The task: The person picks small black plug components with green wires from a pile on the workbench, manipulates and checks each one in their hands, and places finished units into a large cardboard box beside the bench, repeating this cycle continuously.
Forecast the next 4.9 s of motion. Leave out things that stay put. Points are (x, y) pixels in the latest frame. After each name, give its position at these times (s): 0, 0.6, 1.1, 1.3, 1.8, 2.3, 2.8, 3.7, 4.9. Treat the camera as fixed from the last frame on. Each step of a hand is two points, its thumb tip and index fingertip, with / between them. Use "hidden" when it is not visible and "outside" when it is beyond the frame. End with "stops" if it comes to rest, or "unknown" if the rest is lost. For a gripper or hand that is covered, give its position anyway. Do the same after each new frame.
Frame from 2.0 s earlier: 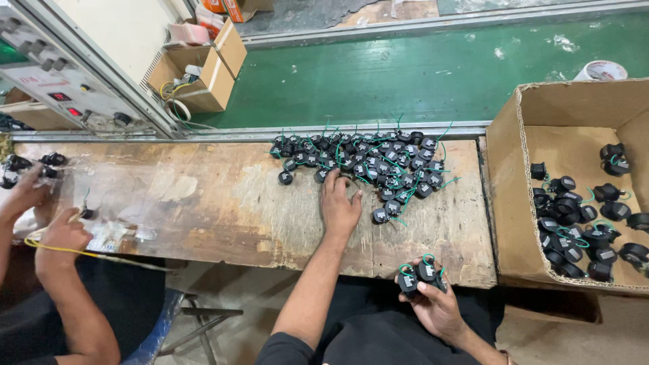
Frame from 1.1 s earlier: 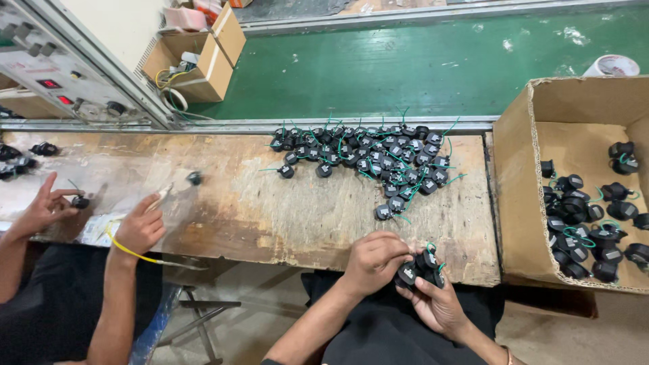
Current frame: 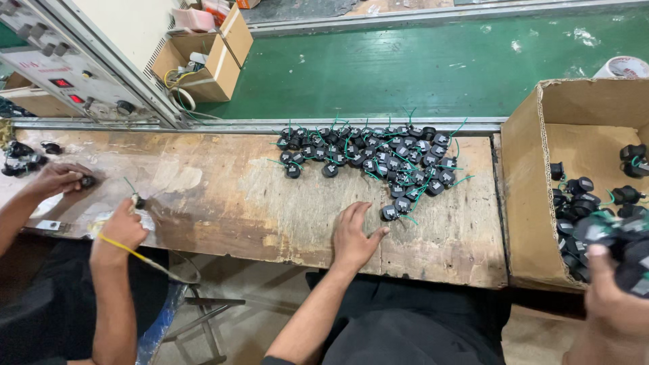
black plug with green wire: (389, 212) (392, 208) (385, 233) (401, 259) (405, 268) (406, 274) (408, 278) (410, 278) (406, 288)
black plug with green wire: hidden (315, 187) (315, 187) (315, 187) (315, 187) (315, 187) (309, 193) (396, 268) hidden
left hand: (383, 231)/(368, 209) (397, 232)/(393, 209) (399, 241)/(386, 222) (408, 256)/(402, 242) (397, 263)/(399, 255) (360, 226)/(353, 215) (317, 202)/(309, 189) (395, 276)/(392, 269) (330, 195)/(320, 175)
right hand: (596, 248)/(611, 244) (502, 262)/(515, 252) (399, 281)/(407, 243) (394, 278)/(400, 246) (396, 278)/(398, 256) (394, 284)/(403, 266) (397, 281)/(395, 262) (392, 289)/(398, 273) (390, 290)/(385, 287)

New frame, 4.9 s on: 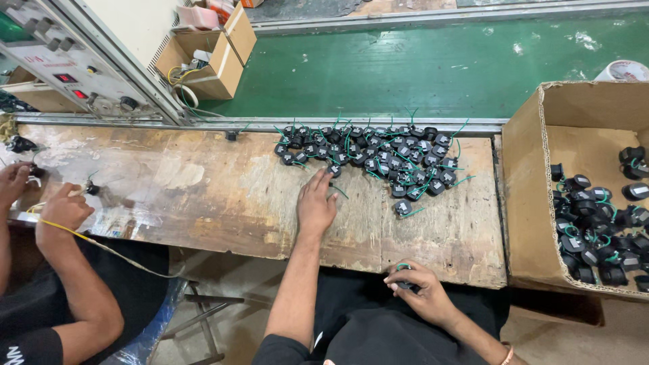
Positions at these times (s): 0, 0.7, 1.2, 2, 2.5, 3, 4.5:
black plug with green wire: (408, 285) hidden hidden (417, 284) (426, 274) stops
black plug with green wire: (334, 170) (334, 170) (334, 170) (345, 184) (398, 265) (403, 267) (404, 271)
left hand: (334, 192)/(325, 173) (405, 263)/(410, 255) (401, 267)/(392, 261) (352, 199)/(342, 174) (391, 244)/(393, 239) (401, 267)/(396, 257) (395, 259)/(397, 255)
right hand: (392, 287)/(388, 284) (393, 288)/(393, 261) (393, 286)/(395, 264) (393, 294)/(399, 282) (408, 276)/(404, 251) (400, 281)/(405, 262) (416, 280)/(413, 252)

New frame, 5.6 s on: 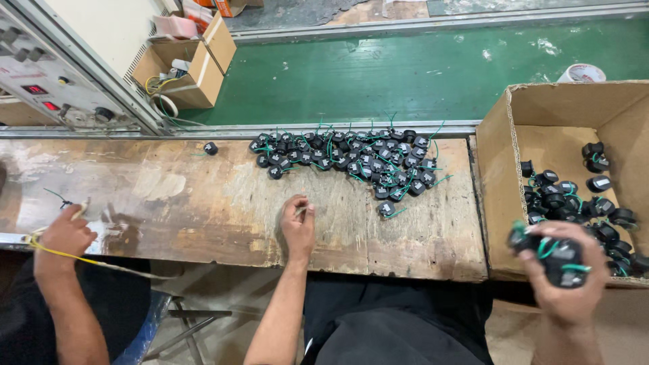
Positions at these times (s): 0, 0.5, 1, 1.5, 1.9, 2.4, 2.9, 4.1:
black plug with green wire: (275, 172) (290, 190) (303, 206) (377, 278) (389, 284) (390, 302) (393, 303) hidden
black plug with green wire: hidden hidden (292, 173) (292, 173) (292, 173) (292, 173) (292, 173) (382, 285)
left hand: (317, 204)/(309, 197) (299, 170)/(285, 153) (298, 207)/(293, 197) (368, 259)/(366, 250) (384, 271)/(385, 266) (393, 283)/(383, 277) (298, 182)/(279, 161) (383, 261)/(387, 255)
right hand: (516, 250)/(541, 236) (532, 234)/(550, 228) (387, 302)/(384, 292) (379, 293)/(376, 265) (382, 293)/(377, 280) (379, 300)/(375, 281) stops

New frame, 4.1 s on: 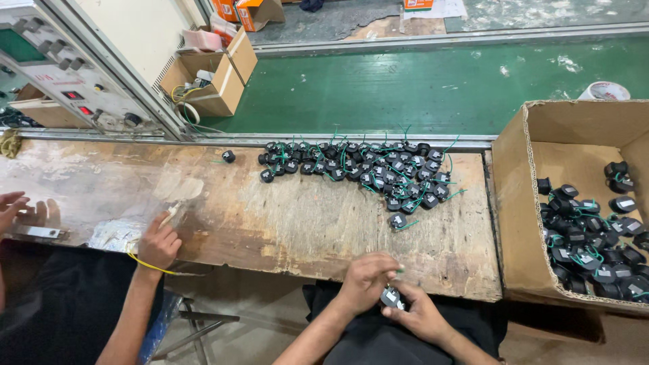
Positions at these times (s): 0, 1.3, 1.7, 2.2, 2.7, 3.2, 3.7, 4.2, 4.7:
black plug with green wire: (390, 297) (401, 295) (413, 293) (402, 295) hidden hidden hidden hidden hidden
black plug with green wire: (307, 168) hidden (330, 211) (359, 250) (392, 294) (404, 283) (409, 294) (437, 290) (415, 295)
black plug with green wire: hidden hidden (320, 176) (320, 176) (320, 176) (320, 176) (322, 198) (324, 220) (399, 285)
left hand: (392, 272)/(396, 265) (321, 176)/(308, 162) (325, 211)/(323, 203) (398, 276)/(403, 267) (397, 286)/(385, 281) (399, 262)/(391, 254) (335, 185)/(328, 174) (318, 216)/(315, 204) (403, 262)/(406, 253)
right hand: (385, 311)/(383, 290) (386, 301)/(381, 284) (397, 296)/(395, 294) (389, 303)/(387, 277) (383, 302)/(387, 285) (394, 292)/(399, 278) (385, 302)/(400, 296) (407, 290)/(411, 277) (392, 299)/(389, 286)

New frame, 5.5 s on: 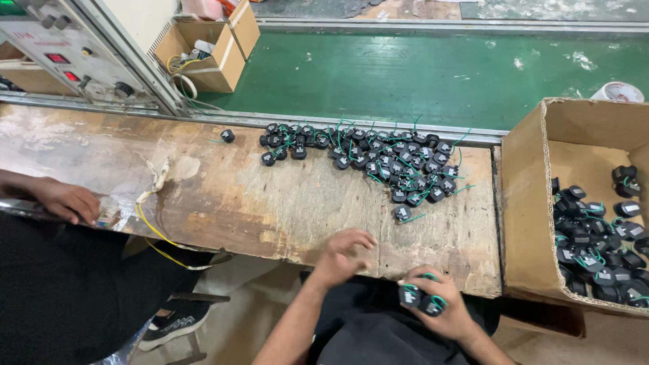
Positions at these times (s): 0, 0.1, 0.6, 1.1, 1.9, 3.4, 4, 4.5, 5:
black plug with green wire: (433, 305) (475, 309) hidden hidden hidden hidden hidden hidden hidden
black plug with green wire: (410, 296) (447, 296) hidden hidden hidden hidden hidden hidden hidden
cluster of black plugs with green wires: (281, 145) (281, 145) (281, 145) (281, 145) (339, 191) (378, 202) stops
black plug with green wire: hidden hidden hidden hidden hidden (356, 261) (407, 288) (414, 293) (418, 295)
left hand: (371, 263)/(363, 248) (337, 227)/(330, 218) (280, 179)/(258, 165) (265, 120)/(238, 114) (354, 194)/(335, 171) (357, 260)/(357, 252) (401, 297)/(397, 282) (342, 228)/(332, 216) (341, 228)/(338, 221)
right hand: (406, 305)/(406, 283) (447, 303)/(445, 279) (565, 253)/(589, 239) (403, 321)/(398, 308) (387, 306)/(382, 294) (389, 303)/(390, 265) (394, 302)/(394, 287) (401, 301)/(402, 283) (407, 301)/(401, 280)

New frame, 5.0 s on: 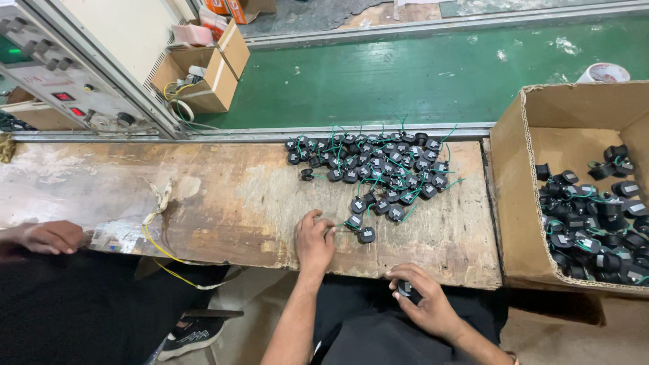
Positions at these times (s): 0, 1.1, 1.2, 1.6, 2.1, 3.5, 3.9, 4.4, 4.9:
black plug with green wire: (354, 222) (397, 286) (398, 284) (400, 282) (401, 290) hidden hidden hidden hidden
black plug with green wire: (366, 235) (366, 235) (366, 235) (366, 235) (358, 235) (394, 295) (392, 296) (390, 295) (411, 296)
left hand: (332, 231)/(328, 225) (389, 273)/(391, 267) (391, 279)/(386, 270) (397, 277)/(385, 266) (363, 243)/(360, 226) (402, 276)/(411, 265) (382, 280)/(390, 279) (390, 287)/(377, 280) (367, 234)/(358, 233)
right hand: (398, 296)/(389, 277) (391, 298)/(391, 278) (389, 297)/(391, 277) (392, 293)/(393, 277) (393, 299)/(387, 271) (385, 309)/(383, 285) (385, 311)/(382, 295) (383, 309)/(381, 279) (387, 305)/(397, 295)

